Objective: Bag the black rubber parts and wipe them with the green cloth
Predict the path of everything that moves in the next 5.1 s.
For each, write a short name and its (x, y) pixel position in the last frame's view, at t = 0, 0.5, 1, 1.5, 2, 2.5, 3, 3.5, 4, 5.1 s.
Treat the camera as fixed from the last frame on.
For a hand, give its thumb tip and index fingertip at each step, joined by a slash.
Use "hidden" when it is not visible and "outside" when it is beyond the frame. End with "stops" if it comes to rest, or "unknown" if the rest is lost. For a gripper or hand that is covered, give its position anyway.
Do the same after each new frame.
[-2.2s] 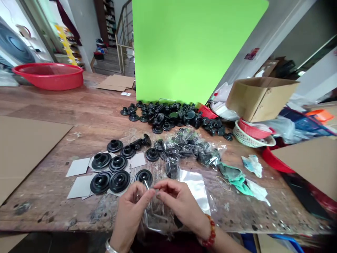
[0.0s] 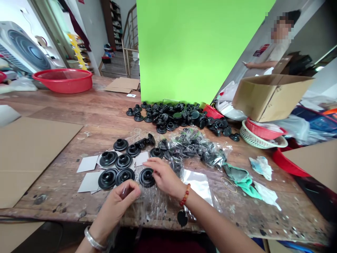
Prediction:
black round rubber part: (147, 177) (149, 172) (157, 179) (156, 190) (157, 199) (186, 190) (221, 155) stops
clear plastic bag: (145, 205) (148, 208) (158, 208) (152, 209) (155, 211) (187, 190) (221, 154) stops
clear plastic bag: hidden hidden hidden hidden hidden (143, 208) (158, 217) (169, 222) (160, 199) (151, 201)
left hand: (142, 188)/(138, 196) (149, 193)/(149, 197) (158, 189)/(158, 193) (156, 181)/(154, 180) (156, 183)/(152, 187) (150, 176)/(149, 179) (154, 175)/(161, 174) (157, 177)/(165, 169) (150, 183)/(148, 190) (146, 186)/(149, 189)
right hand: (154, 173)/(143, 169) (154, 171)/(151, 166) (163, 179)/(167, 179) (163, 191)/(162, 189) (167, 185)/(168, 188) (201, 173)/(200, 178) (228, 149)/(230, 152) (162, 191)/(161, 190) (151, 189)/(152, 171) (156, 152)/(151, 149)

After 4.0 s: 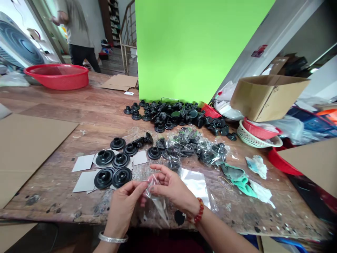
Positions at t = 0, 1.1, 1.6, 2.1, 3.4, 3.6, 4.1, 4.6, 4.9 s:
black round rubber part: (154, 153) (151, 151) (154, 181) (157, 181) (169, 197) (185, 197) (213, 149) stops
clear plastic bag: (157, 199) (150, 201) (157, 202) (165, 209) (168, 198) (185, 198) (214, 149) stops
left hand: (147, 183)/(145, 190) (143, 186)/(146, 188) (154, 181)/(153, 182) (156, 181)/(154, 183) (166, 193)/(166, 196) (181, 197)/(182, 197) (184, 196)/(183, 194) (185, 201)/(186, 202) (180, 196)/(176, 186)
right hand: (149, 189)/(149, 170) (154, 151)/(149, 149) (156, 174)/(156, 178) (167, 186)/(168, 189) (194, 193)/(192, 199) (203, 201)/(202, 198) (228, 140)/(227, 142) (196, 191)/(194, 184) (200, 189)/(194, 188)

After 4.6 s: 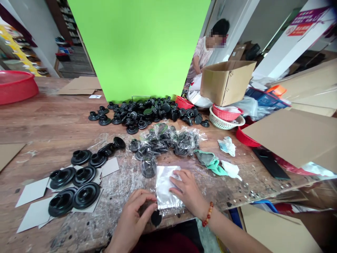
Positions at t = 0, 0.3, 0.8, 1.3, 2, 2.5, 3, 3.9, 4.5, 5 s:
black round rubber part: (119, 143) (119, 143) (116, 144) (121, 179) (111, 191) (117, 192) (114, 189) (125, 200) (122, 199) (125, 201)
clear plastic bag: (168, 187) (166, 188) (116, 212) (113, 223) (125, 247) (120, 226) (112, 227) (138, 228) (131, 229) (129, 232)
left hand: (155, 203)/(157, 203) (148, 200)/(147, 189) (108, 198)/(105, 214) (107, 206)/(113, 195) (98, 217)/(102, 227) (108, 211)/(109, 215) (114, 204)/(117, 202) (118, 200)/(119, 204) (115, 195)/(116, 198) (119, 194)/(118, 195)
right hand: (171, 187)/(169, 180) (170, 185)/(165, 187) (115, 154)/(115, 148) (122, 167)/(120, 170) (131, 204)/(139, 215) (124, 186)/(113, 194) (114, 187)/(119, 187) (125, 189)/(131, 193) (126, 188)/(126, 194) (126, 187)/(125, 187)

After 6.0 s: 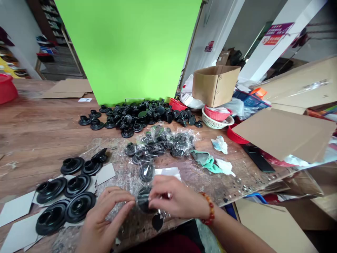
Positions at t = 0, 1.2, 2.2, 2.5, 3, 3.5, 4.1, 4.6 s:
black round rubber part: (146, 200) (179, 154) stops
black round rubber part: (81, 207) (81, 207) (74, 216) (109, 205) (120, 202) (120, 202) (117, 207) (121, 197)
clear plastic bag: (145, 202) (179, 153) stops
clear plastic bag: (168, 174) (168, 189) outside outside (121, 243) (148, 248) outside (118, 232)
left hand: (132, 205)/(134, 201) (162, 209)/(167, 201) outside (85, 233)/(87, 232) (119, 209)/(116, 231) (128, 233)/(129, 250) (108, 242)/(112, 247) (119, 218)/(124, 215)
right hand: (149, 204)/(154, 207) (170, 187)/(167, 185) (71, 222)/(57, 220) (105, 212)/(94, 209) (123, 218)/(135, 222) (152, 225)/(154, 234) (122, 204)/(109, 204) (118, 198)/(130, 194)

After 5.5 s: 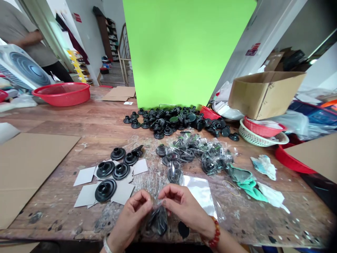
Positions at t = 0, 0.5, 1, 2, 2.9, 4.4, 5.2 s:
black round rubber part: (159, 221) (171, 235) (216, 206) (239, 167) stops
black round rubber part: (137, 151) (137, 151) (137, 151) (137, 151) (137, 152) (148, 195) (155, 186)
clear plastic bag: (157, 221) (170, 231) (213, 206) (240, 168) stops
clear plastic bag: (199, 195) (199, 195) (199, 195) (194, 198) (141, 212) (142, 243) (155, 220)
left hand: (152, 199)/(149, 204) (165, 227)/(163, 227) (191, 212)/(195, 204) (179, 205)/(180, 204) (133, 190)/(130, 201) (142, 208)/(140, 213) (151, 199)/(151, 200)
right hand: (161, 198)/(160, 197) (177, 240)/(181, 245) (222, 215)/(227, 219) (198, 194)/(195, 194) (139, 153)/(132, 150) (161, 192)/(155, 202) (155, 182)/(164, 184)

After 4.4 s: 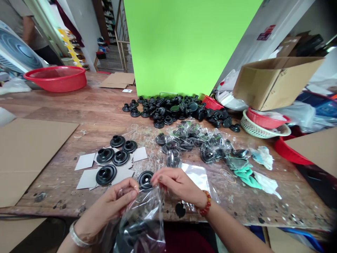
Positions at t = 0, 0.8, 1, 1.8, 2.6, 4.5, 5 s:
black round rubber part: (146, 180) (153, 172) (158, 180) (153, 177) (157, 176) (181, 191) (214, 138)
clear plastic bag: (141, 221) (153, 202) (159, 211) (158, 196) (159, 206) (173, 193) (209, 138)
left hand: (140, 192)/(139, 196) (150, 184)/(150, 185) (153, 179)/(151, 181) (147, 175)/(148, 179) (148, 177)/(146, 176) unknown
right hand: (159, 178)/(154, 187) (154, 169)/(163, 170) (155, 168)/(161, 177) (160, 170)/(162, 175) (166, 183)/(167, 178) (183, 187)/(177, 182) (214, 140)/(212, 135)

